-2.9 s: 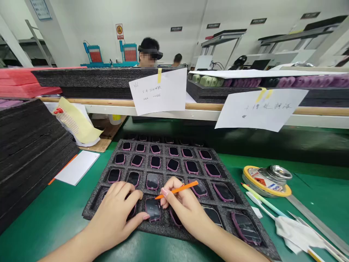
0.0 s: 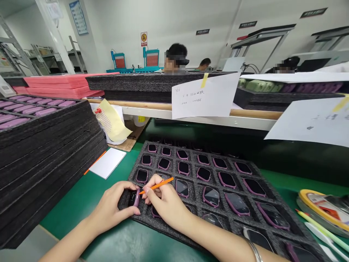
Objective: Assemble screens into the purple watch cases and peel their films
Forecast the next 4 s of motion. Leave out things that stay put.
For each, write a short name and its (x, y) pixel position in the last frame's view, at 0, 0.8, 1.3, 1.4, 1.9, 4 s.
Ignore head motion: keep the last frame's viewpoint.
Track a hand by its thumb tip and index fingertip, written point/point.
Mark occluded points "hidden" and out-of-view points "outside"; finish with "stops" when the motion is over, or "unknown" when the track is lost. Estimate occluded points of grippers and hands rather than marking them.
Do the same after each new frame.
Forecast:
orange pry stick: (158, 185) (219, 246) (267, 249) (261, 245) (239, 204) hidden
black foam tray of watch cases: (210, 195) (210, 195) (207, 191) (206, 185) (195, 168) (184, 169)
purple watch case with screen: (135, 197) (141, 197) (147, 191) stops
left hand: (138, 208)/(135, 189) (132, 200)/(136, 187) (176, 234)/(191, 220) (175, 225)/(190, 209) (186, 211)/(199, 196) (153, 130)/(151, 128)
right hand: (143, 188)/(146, 192) (203, 241)/(190, 234) (254, 238)/(234, 218) (247, 229)/(228, 211) (230, 195)/(219, 185) (200, 202)/(217, 192)

